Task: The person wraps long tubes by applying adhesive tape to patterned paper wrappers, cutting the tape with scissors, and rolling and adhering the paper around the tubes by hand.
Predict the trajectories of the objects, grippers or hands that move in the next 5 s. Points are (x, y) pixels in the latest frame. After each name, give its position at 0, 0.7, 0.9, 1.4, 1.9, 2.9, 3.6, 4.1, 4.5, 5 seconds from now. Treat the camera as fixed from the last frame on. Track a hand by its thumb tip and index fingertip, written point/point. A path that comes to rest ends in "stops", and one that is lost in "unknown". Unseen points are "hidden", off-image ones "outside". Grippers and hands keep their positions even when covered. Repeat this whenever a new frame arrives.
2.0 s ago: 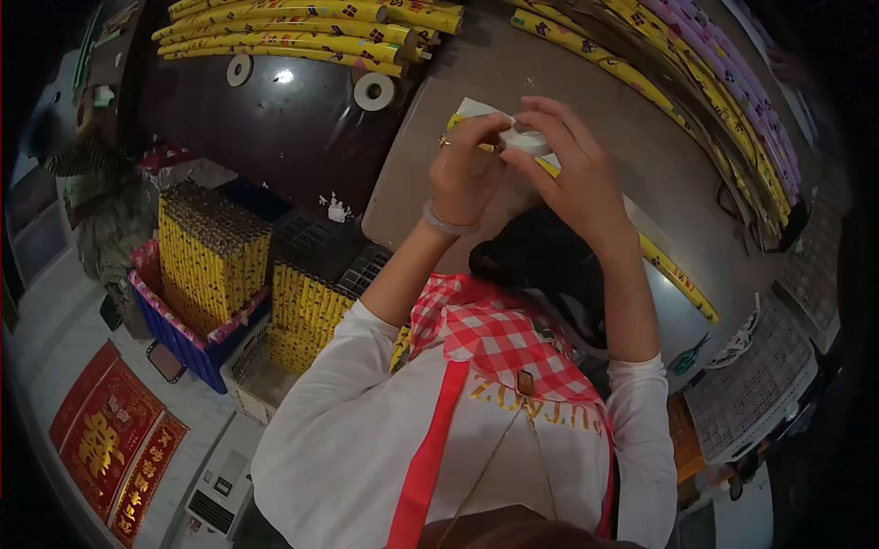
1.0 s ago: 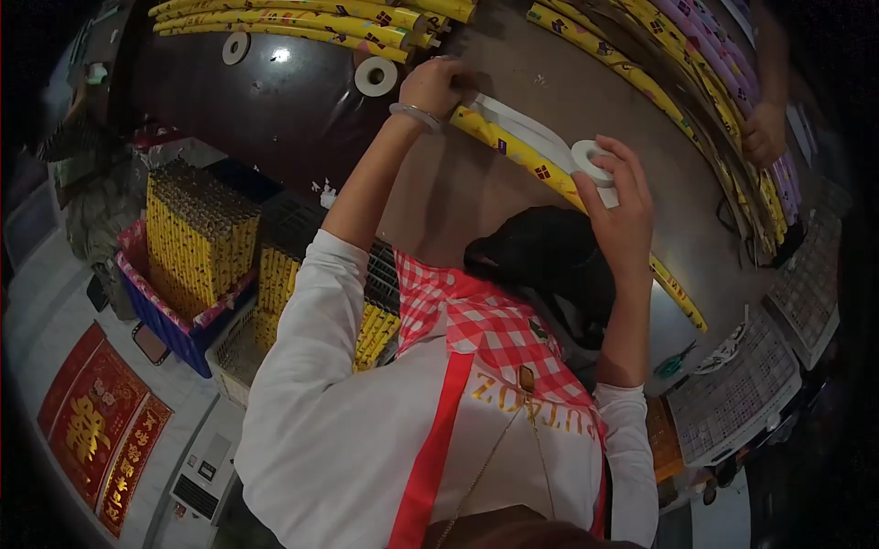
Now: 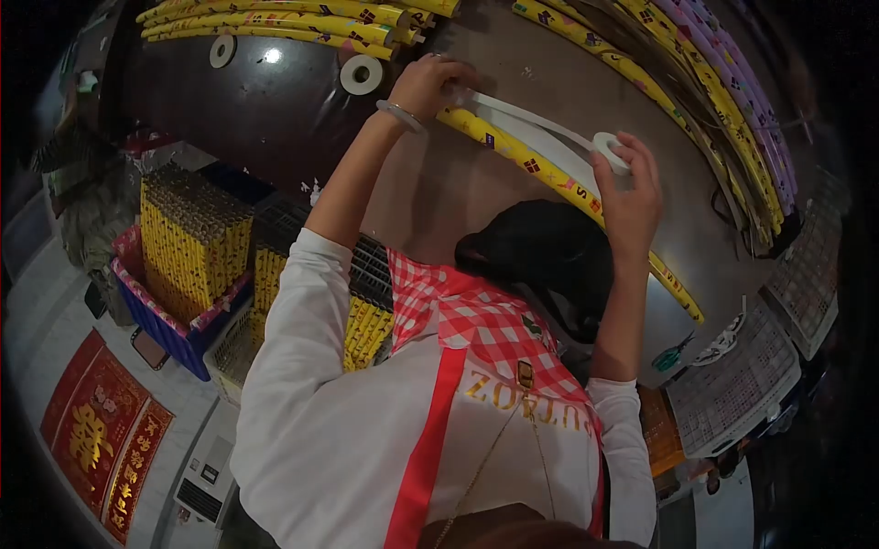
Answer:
white tape roll: (613, 151) (610, 159) (609, 162) (605, 172) (608, 169) (604, 170) (605, 173) (623, 202) (615, 193) (612, 190)
left hand: (456, 86)/(471, 78) (466, 91)/(467, 84) (468, 92)/(468, 85) (464, 88)/(466, 84) (468, 87)/(466, 82) (481, 95)/(468, 83) (485, 97)/(470, 83) (480, 101)/(465, 88) stops
right hand: (599, 158)/(616, 153) (599, 165)/(616, 160) (597, 168)/(614, 164) (595, 172)/(614, 172) (595, 170)/(614, 170) (591, 174)/(610, 171) (592, 174)/(612, 177) (610, 190)/(629, 200) (605, 186)/(623, 195) (605, 184)/(621, 188)

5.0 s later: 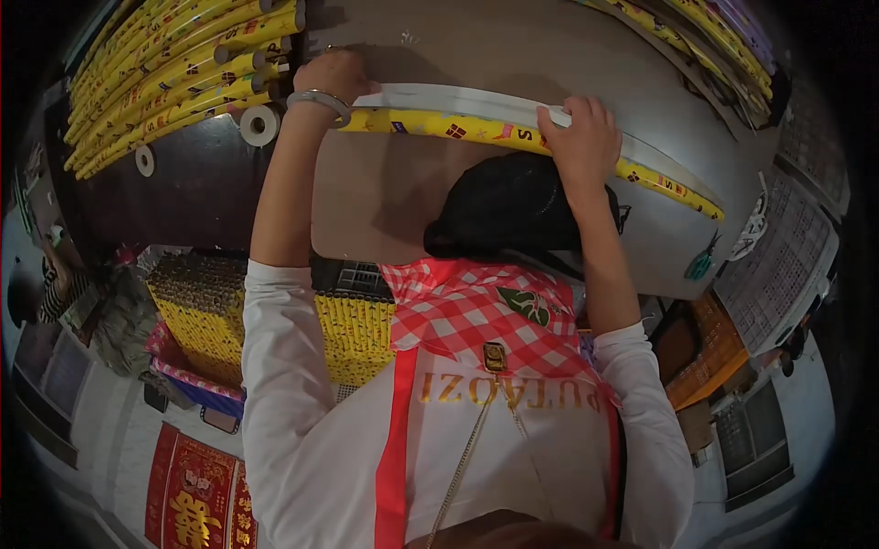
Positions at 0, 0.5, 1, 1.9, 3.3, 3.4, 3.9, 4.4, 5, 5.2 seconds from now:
white tape roll: (559, 117) (557, 113) (557, 112) (552, 109) (550, 116) (552, 116) (607, 143) (633, 148) (624, 141) (624, 140)
left hand: (374, 89)/(357, 80) (376, 88)/(357, 81) (374, 86)/(354, 80) (404, 81)/(387, 78) (524, 110)/(532, 99) (523, 109)/(531, 99) (525, 111)/(535, 102) (521, 110)/(535, 103) (512, 107)/(549, 108) (512, 110)/(547, 110)
right hand: (547, 114)/(568, 111) (548, 112)/(567, 106) (546, 112)/(566, 105) (542, 111)/(563, 102) (546, 123)/(565, 112) (547, 126)/(566, 116) (587, 141)/(609, 140) (618, 143)/(637, 146) (615, 137)/(634, 138) (614, 137)/(633, 138)

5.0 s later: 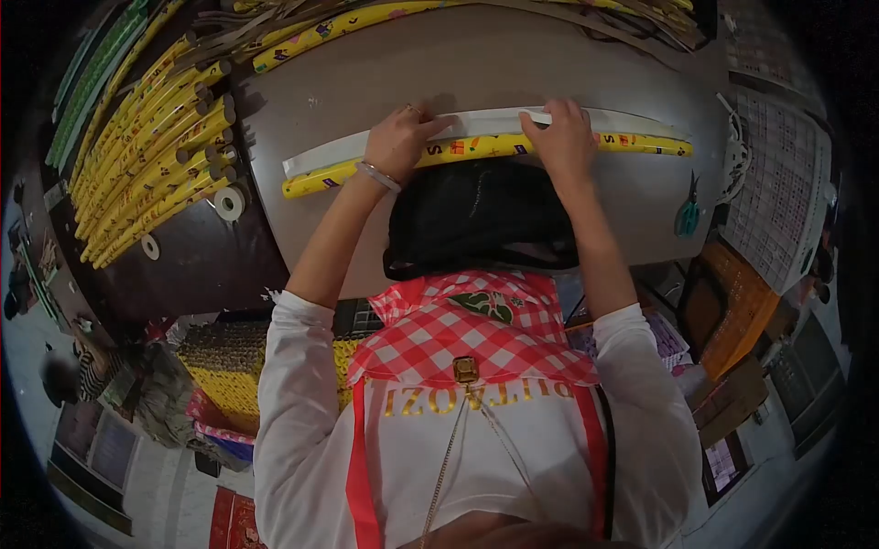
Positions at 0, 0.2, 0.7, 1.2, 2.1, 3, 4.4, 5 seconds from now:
white tape roll: (540, 118) (539, 118) (535, 117) (534, 115) (530, 115) (629, 122) (620, 120) (688, 137)
left hand: (420, 128)/(453, 117) (420, 131)/(451, 119) (419, 132)/(452, 122) (430, 143)/(450, 133) (500, 136)/(506, 126) (486, 129)/(506, 119) (591, 130)/(595, 117) (583, 131)/(599, 112)
right hand: (528, 118)/(551, 111) (527, 118)/(549, 111) (527, 118)/(547, 113) (526, 117)/(547, 112) (527, 119)/(547, 109) (616, 119)/(632, 118) (617, 119)/(632, 115) (678, 133)/(684, 136)

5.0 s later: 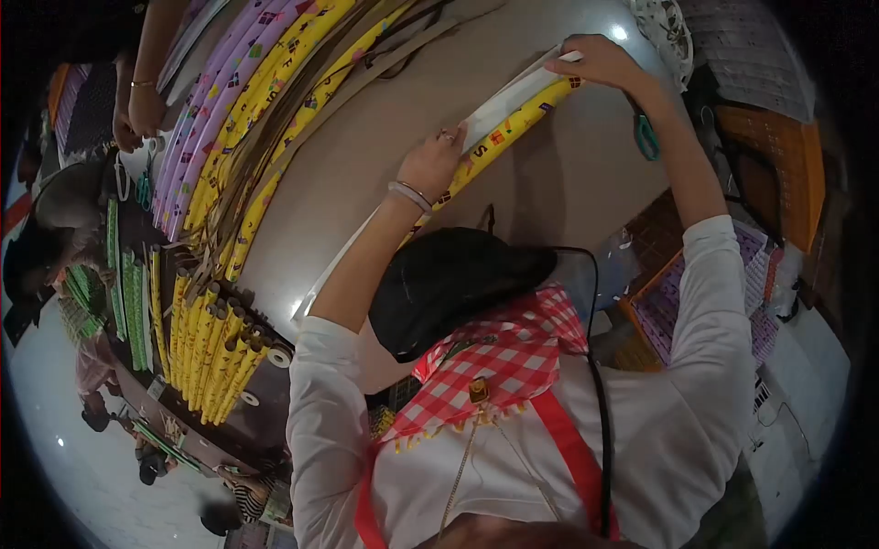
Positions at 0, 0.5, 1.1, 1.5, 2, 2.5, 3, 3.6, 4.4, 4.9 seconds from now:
white tape roll: (569, 58) (559, 59) (551, 58) (550, 58) (547, 62) (584, 49) (591, 41) (586, 41) stops
left hand: (459, 159)/(460, 126) (461, 157)/(458, 127) (458, 157)/(460, 127) (462, 141)/(463, 122) (519, 100)/(518, 91) (514, 105)/(515, 95) (518, 106)/(515, 97) (518, 101)/(524, 84) (532, 92)/(542, 77) (527, 91)/(541, 71)
right hand: (551, 67)/(569, 58) (548, 66)/(564, 51) (542, 60)/(561, 50) (543, 62)/(559, 49) (544, 65)/(559, 53) (575, 55)/(586, 34) (576, 44)/(594, 32) stops

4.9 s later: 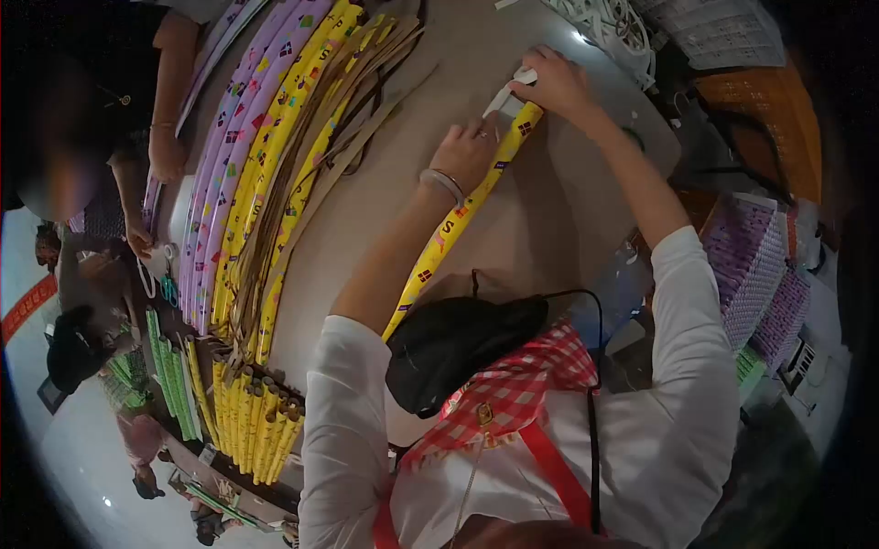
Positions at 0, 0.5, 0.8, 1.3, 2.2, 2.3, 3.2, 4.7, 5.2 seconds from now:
white tape roll: (525, 77) (519, 78) (520, 77) (518, 77) (526, 60) (522, 62) (518, 62) (508, 64) (495, 56)
teal-handled scissors: (633, 137) (633, 137) (633, 137) (633, 137) (633, 137) (633, 137) (586, 112) (554, 104) (568, 96)
left hand: (480, 151)/(489, 125) (482, 150)/(491, 122) (491, 138)/(493, 126) (487, 135)/(490, 118) (536, 72)/(513, 60) (528, 74)/(505, 65) (519, 84)/(496, 68) (508, 84)/(491, 73) (489, 78)/(479, 63)
right hand: (514, 84)/(528, 63) (515, 82)/(528, 64) (516, 83)/(527, 64) (515, 84)/(525, 66) (562, 99)/(569, 63) (608, 130)/(621, 101) (586, 121)/(596, 93) (569, 116)/(574, 102) (580, 112)/(588, 94)

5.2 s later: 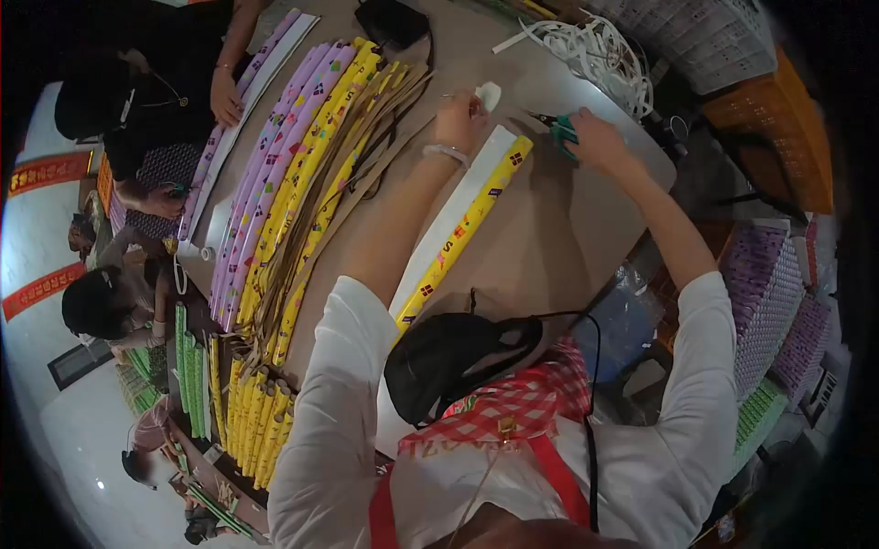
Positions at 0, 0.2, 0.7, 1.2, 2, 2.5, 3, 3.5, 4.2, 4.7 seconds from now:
white tape roll: (488, 96) (485, 114) stops
tube in yellow patterned paper: (435, 272) (435, 272) (435, 272) (435, 272) (423, 246) (427, 262) stops
teal-handled scissors: (558, 128) (562, 136) (567, 150) stops
left hand: (484, 115)/(476, 102) (475, 126)/(477, 114) (417, 336)/(415, 322) (410, 432)/(404, 427) (329, 401)/(330, 397) stops
right hand: (570, 142)/(577, 125) (578, 158)/(587, 142) outside outside outside (319, 407)/(316, 403) (330, 397)/(323, 393) (329, 397)/(325, 392) (325, 406)/(322, 403) (330, 402)/(330, 398)

